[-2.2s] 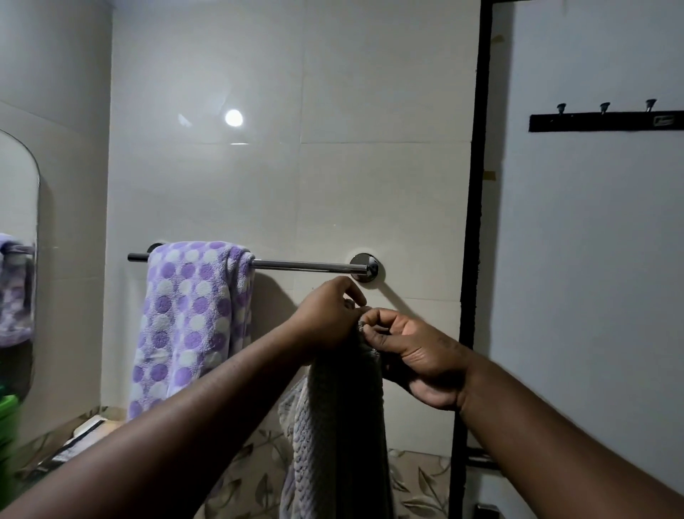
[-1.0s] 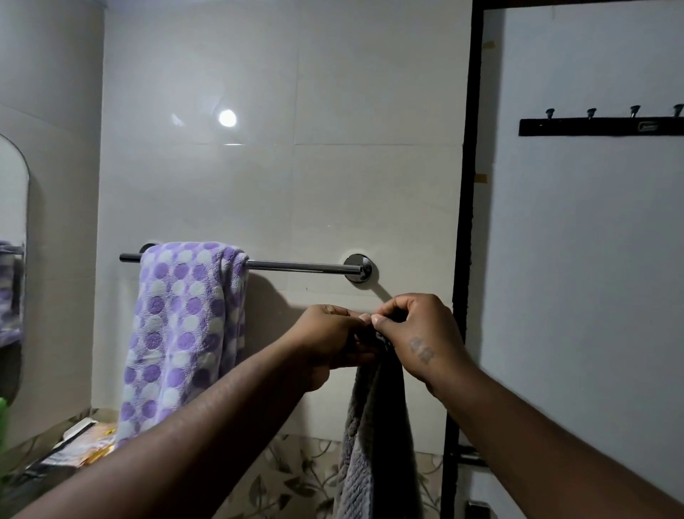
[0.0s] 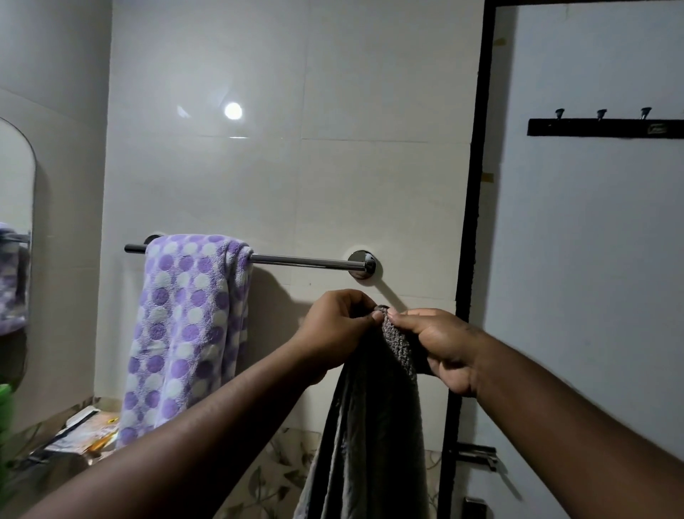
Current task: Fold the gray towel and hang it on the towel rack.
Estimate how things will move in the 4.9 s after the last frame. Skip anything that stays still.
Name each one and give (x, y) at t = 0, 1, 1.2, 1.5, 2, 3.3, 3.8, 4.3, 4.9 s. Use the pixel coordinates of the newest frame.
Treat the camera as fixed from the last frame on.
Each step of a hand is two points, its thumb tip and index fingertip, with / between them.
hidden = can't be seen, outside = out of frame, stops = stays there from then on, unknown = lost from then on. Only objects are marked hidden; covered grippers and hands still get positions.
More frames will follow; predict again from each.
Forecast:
gray ribbed towel: (374, 423) (407, 404) (401, 404) (411, 411) (394, 423) (398, 430) (390, 427) (384, 430) (364, 436)
left hand: (383, 313)/(380, 320) (393, 358)/(382, 352) (380, 354)/(371, 360) (360, 381)/(362, 379) (375, 334)/(372, 320) (363, 347)/(355, 367) (372, 340)/(361, 350) (364, 352)/(350, 350) (368, 344)/(362, 337)
right hand: (385, 317)/(376, 323) (395, 265)/(398, 285) (396, 262)/(399, 283) (428, 278)/(424, 296) (365, 330)/(375, 339) (369, 353)/(363, 325) (387, 363)/(368, 330) (375, 353)/(368, 330) (357, 350)/(364, 347)

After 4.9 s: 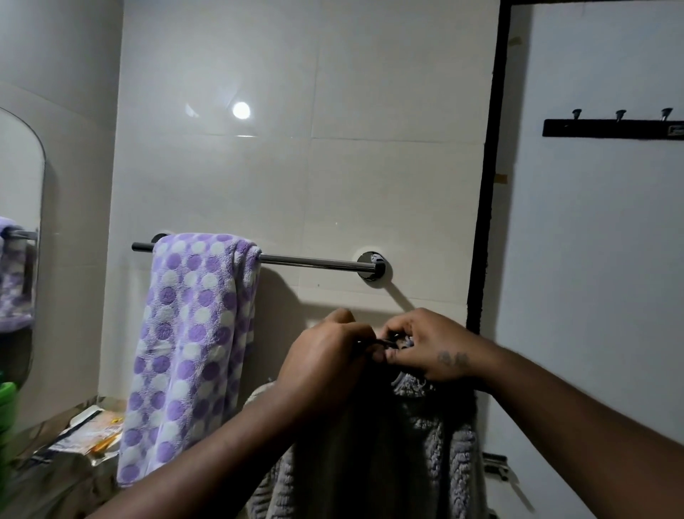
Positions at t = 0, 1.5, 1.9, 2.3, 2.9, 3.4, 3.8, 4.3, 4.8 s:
gray ribbed towel: (376, 444) (407, 435) (382, 434) (390, 435) (391, 432) (393, 407) (408, 398) (422, 387) (422, 383)
left hand: (380, 348)/(373, 341) (370, 329)/(375, 306) (391, 339)/(394, 346) (382, 322)/(385, 319) (379, 327)/(389, 312) (407, 334)/(384, 301) (390, 374)/(390, 346) (395, 403)/(400, 359) (317, 371)/(305, 366)
right hand: (369, 355)/(376, 351) (395, 286)/(419, 308) (382, 317)/(383, 320) (388, 327)/(395, 318) (399, 324)/(397, 311) (425, 285)/(430, 268) (441, 255)/(450, 238) (440, 243)/(451, 227) (478, 248)/(491, 234)

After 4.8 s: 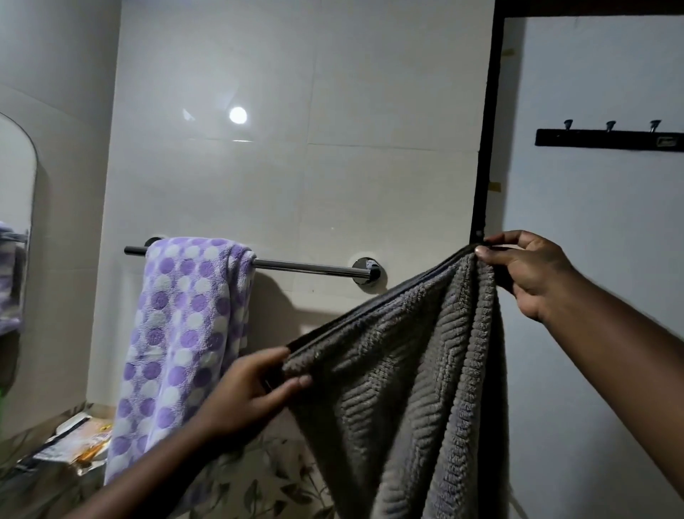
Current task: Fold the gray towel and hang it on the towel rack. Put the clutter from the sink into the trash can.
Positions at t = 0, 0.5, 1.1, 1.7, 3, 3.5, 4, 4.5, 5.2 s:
gray ribbed towel: (417, 391) (341, 392) (362, 405) (347, 393) (297, 363) (316, 372) (303, 359) stops
left hand: (310, 378)/(299, 373) (268, 239)/(261, 259) (364, 276)/(363, 298) (376, 328)/(360, 292) (309, 250)/(313, 261) (300, 293)/(299, 244) (251, 343)/(263, 318) (201, 432)/(203, 384) (48, 489)/(47, 451)
right hand: (472, 255)/(485, 242) (455, 295)/(460, 284) (362, 277)/(362, 264) (395, 285)/(414, 272) (282, 277)/(295, 268) (298, 274)/(309, 247) (267, 366)/(259, 319) (214, 443)/(206, 389) (41, 483)/(56, 429)

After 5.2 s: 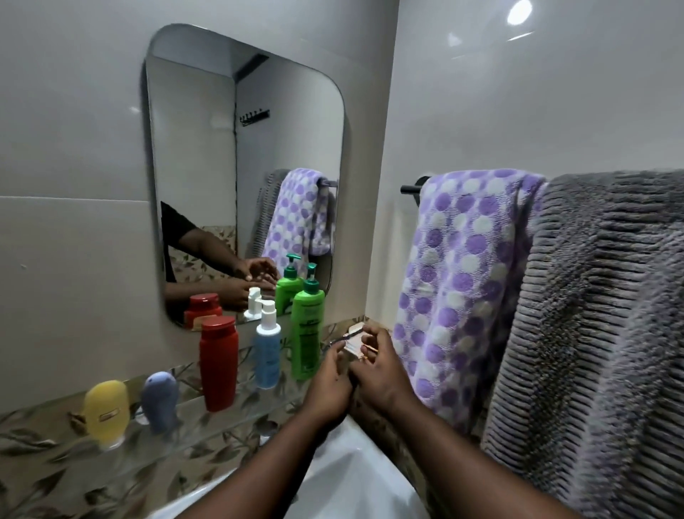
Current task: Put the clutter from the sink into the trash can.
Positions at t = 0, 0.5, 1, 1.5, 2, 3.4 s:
bunch of empty wrappers and packaging: (357, 339) (357, 339) (363, 343) (368, 353) (327, 423) outside
left hand: (352, 374)/(350, 345) (365, 359)/(361, 352) (356, 347)/(357, 360) (365, 377)/(366, 373) (325, 461)/(321, 442) outside
right hand: (351, 369)/(357, 332) (393, 352)/(406, 333) (384, 340)/(378, 355) (389, 365)/(383, 365) (347, 439)/(343, 446) outside

